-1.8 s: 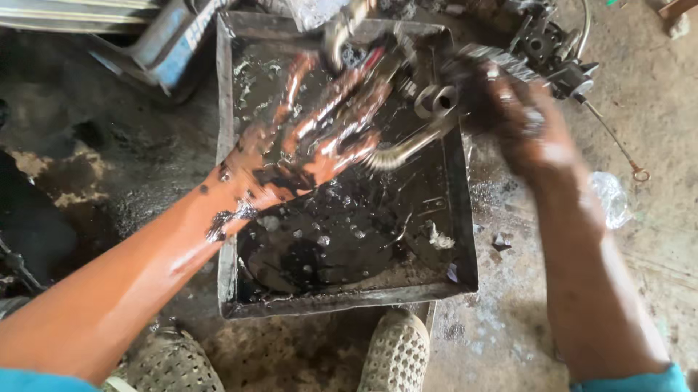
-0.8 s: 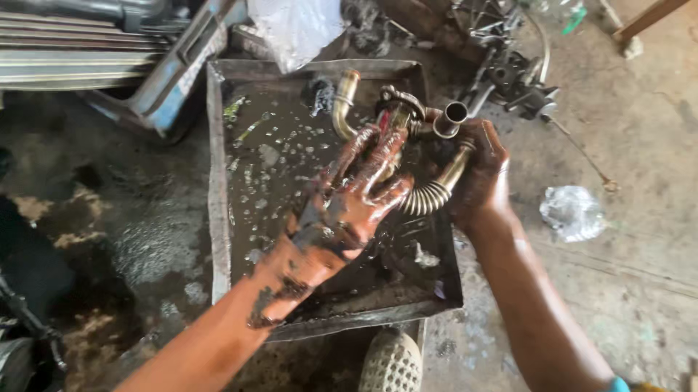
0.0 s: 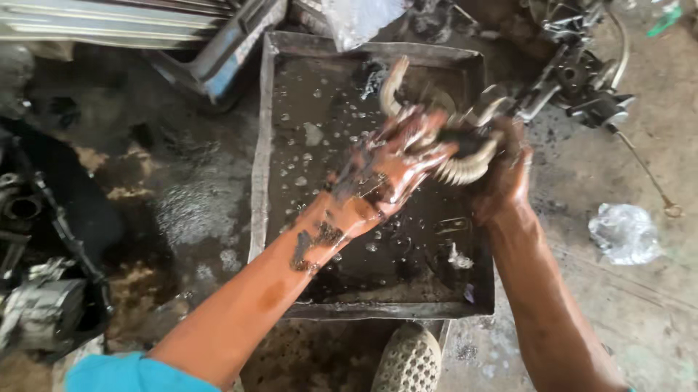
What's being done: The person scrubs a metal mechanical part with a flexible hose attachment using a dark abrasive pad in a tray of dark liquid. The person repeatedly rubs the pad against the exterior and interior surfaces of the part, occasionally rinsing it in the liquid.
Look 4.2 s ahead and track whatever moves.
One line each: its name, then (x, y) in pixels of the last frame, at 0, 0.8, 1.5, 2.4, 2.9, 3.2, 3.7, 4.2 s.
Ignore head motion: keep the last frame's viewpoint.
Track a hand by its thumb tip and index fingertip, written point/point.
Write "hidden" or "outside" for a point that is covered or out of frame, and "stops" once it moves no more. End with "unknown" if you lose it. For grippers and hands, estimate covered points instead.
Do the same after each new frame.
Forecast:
metal pipe assembly with corrugated hose: (442, 133) (362, 166) (356, 180) (347, 182) (353, 188) (351, 184) (353, 183) (364, 179)
dark abrasive pad: hidden (400, 204) (405, 202) (375, 191) (382, 189) (380, 189) (388, 195) (400, 226)
left hand: (431, 174)/(455, 147) (346, 135)/(323, 136) (352, 167)/(336, 172) (351, 182)/(351, 185) (353, 183)/(354, 188) (352, 179)/(352, 181) (353, 181)/(351, 182) (356, 167)/(357, 167)
right hand: (511, 121)/(468, 121) (399, 208)/(410, 187) (412, 226)/(406, 194) (378, 213)/(373, 184) (386, 190)/(387, 176) (383, 203)/(387, 184) (391, 213)/(393, 195) (400, 230)/(399, 208)

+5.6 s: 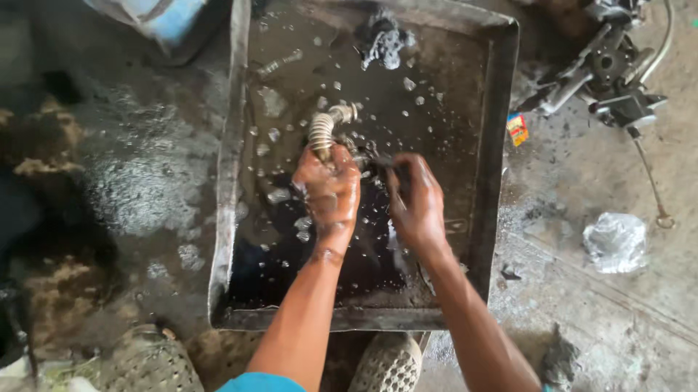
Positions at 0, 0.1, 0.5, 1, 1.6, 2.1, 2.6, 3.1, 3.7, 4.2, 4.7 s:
metal pipe assembly with corrugated hose: (336, 147) (337, 147) (342, 149) (340, 148) (341, 152) (342, 148) (346, 149) (341, 146) (336, 142) (340, 146) (358, 150)
dark abrasive pad: (388, 172) (384, 157) (383, 151) (375, 136) (398, 170) (390, 156) (398, 165) (390, 164) (380, 146) (369, 137) (400, 164)
left hand: (336, 144)/(337, 147) (341, 147)/(339, 148) (341, 149)/(337, 149) (341, 151)/(339, 152) (338, 150)/(336, 148) (340, 152)/(333, 151) (338, 149)/(331, 151) (339, 144)/(334, 145) (334, 145)/(325, 148) (333, 144)/(329, 136) (375, 179)/(355, 151)
right hand: (392, 173)/(397, 160) (377, 147)/(384, 139) (377, 145)/(380, 142) (374, 130)/(383, 127) (391, 169)/(398, 158) (379, 150)/(389, 148) (404, 174)/(402, 152) (409, 183)/(397, 157) (383, 148)/(381, 144) (365, 132)/(365, 142) (390, 193)/(396, 161)

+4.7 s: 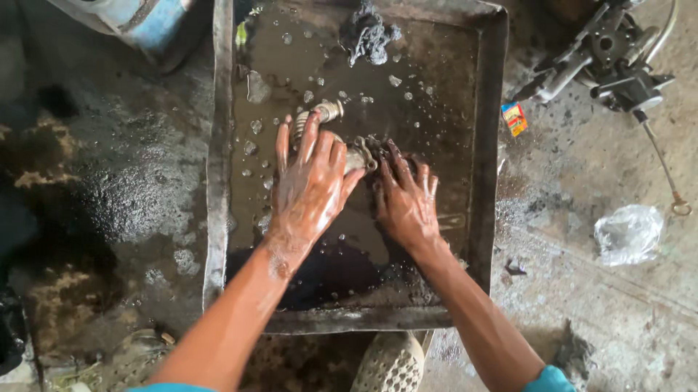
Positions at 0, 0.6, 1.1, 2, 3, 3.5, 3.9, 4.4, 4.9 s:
metal pipe assembly with corrugated hose: (340, 147) (364, 175) (360, 178) (361, 172) (358, 174) (347, 179) (343, 188) (346, 178) (339, 193)
dark abrasive pad: (387, 159) (409, 192) (391, 157) (396, 159) (390, 164) (399, 168) (410, 184) (386, 164) (396, 180)
left hand: (360, 175)/(338, 147) (366, 153)/(336, 172) (361, 150)/(337, 160) (359, 145)/(337, 164) (353, 186)/(355, 160) (349, 193)/(337, 150) (350, 190)/(336, 157) (359, 185)/(354, 138) (337, 192)/(345, 177)
right hand: (378, 188)/(383, 155) (402, 200)/(401, 180) (385, 151)/(393, 153) (385, 159)/(390, 150) (377, 154)/(390, 152) (395, 161)/(400, 146) (408, 186)/(411, 164) (371, 171)/(370, 156) (394, 192)/(389, 168)

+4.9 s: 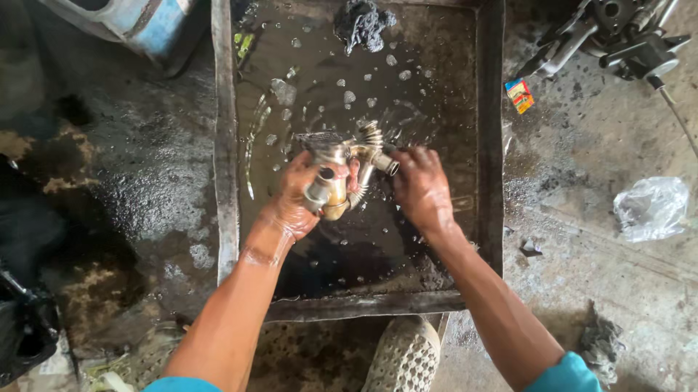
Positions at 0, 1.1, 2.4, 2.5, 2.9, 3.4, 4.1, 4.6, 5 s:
metal pipe assembly with corrugated hose: (342, 172) (356, 166) (356, 173) (346, 156) (347, 162) (346, 156) (347, 163) stops
dark abrasive pad: (401, 160) (370, 155) (383, 168) (385, 186) (403, 172) (400, 160) (371, 172) (383, 192) (368, 177)
left hand: (339, 170)/(348, 157) (356, 167)/(365, 166) (372, 192)/(357, 150) (352, 177)/(322, 140) (332, 175)/(337, 145) (360, 177)/(354, 144) (352, 204)/(354, 160) (356, 213)/(357, 166) (352, 204)/(356, 166)
right hand: (401, 173)/(394, 148) (372, 164)/(364, 150) (388, 181)/(378, 153) (403, 196)/(392, 175) (401, 195)/(396, 175) (389, 157)/(393, 127) (369, 177)/(369, 157) (380, 185)/(378, 181) (371, 175)/(370, 160)

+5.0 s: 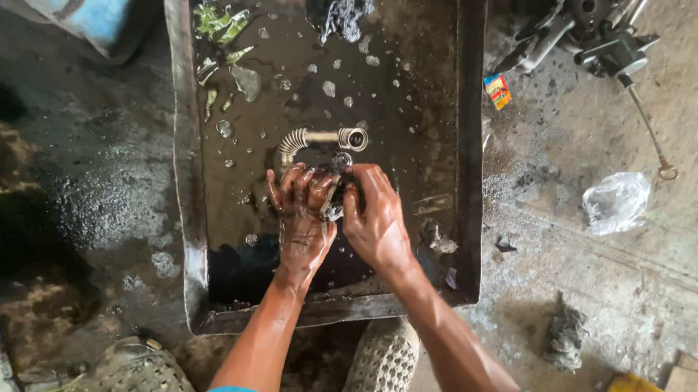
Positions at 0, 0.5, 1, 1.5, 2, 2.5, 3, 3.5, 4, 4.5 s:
metal pipe assembly with corrugated hose: (327, 174) (329, 179) (328, 180) (326, 175) (324, 171) (327, 177) (335, 196) (322, 190) (332, 182) (332, 178)
dark abrasive pad: (349, 189) (353, 204) (367, 183) (351, 196) (386, 157) (345, 158) (395, 162) (379, 195) (350, 181) (355, 175)
left hand: (331, 213)/(335, 175) (328, 211)/(335, 175) (325, 211)/(332, 176) (329, 207)/(331, 178) (332, 202)/(313, 156) (337, 198)/(321, 168) (304, 173)/(326, 169) (296, 174)/(312, 165) (323, 197)/(332, 178) (337, 185)/(339, 169)
right hand: (353, 187)/(350, 171) (359, 198)/(353, 186) (375, 186)/(373, 162) (358, 197)/(359, 189) (379, 214)/(369, 173) (353, 177)/(350, 137) (401, 155)/(394, 163) (373, 209)/(382, 174) (358, 185)/(362, 159) (359, 173)/(351, 161)

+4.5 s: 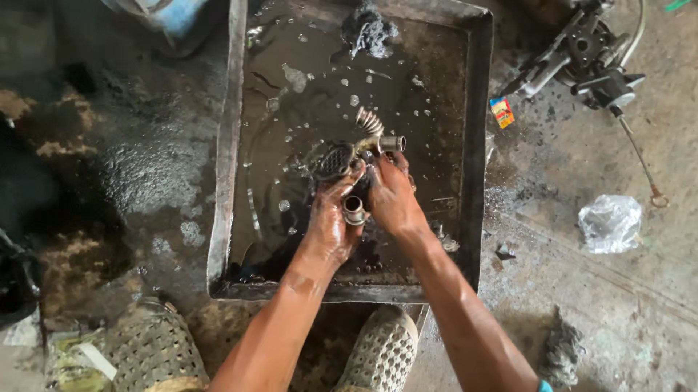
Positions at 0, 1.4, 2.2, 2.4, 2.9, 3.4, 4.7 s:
metal pipe assembly with corrugated hose: (351, 166) (336, 141) (310, 126) (317, 135) (335, 147) (330, 138) (328, 147)
dark abrasive pad: (370, 169) (371, 173) (371, 180) (371, 181) (426, 165) (373, 166) (429, 169)
left hand: (355, 170)/(357, 160) (306, 132)/(333, 138) (328, 167)/(288, 108) (334, 160)/(302, 108) (358, 175)/(336, 121) (362, 184)/(324, 123) (297, 127)/(328, 133)
right hand: (373, 166)/(366, 158) (361, 172)/(376, 148) (355, 194)/(350, 166) (377, 185)/(377, 163) (450, 130)/(423, 113) (370, 185)/(358, 159) (477, 146)/(421, 115)

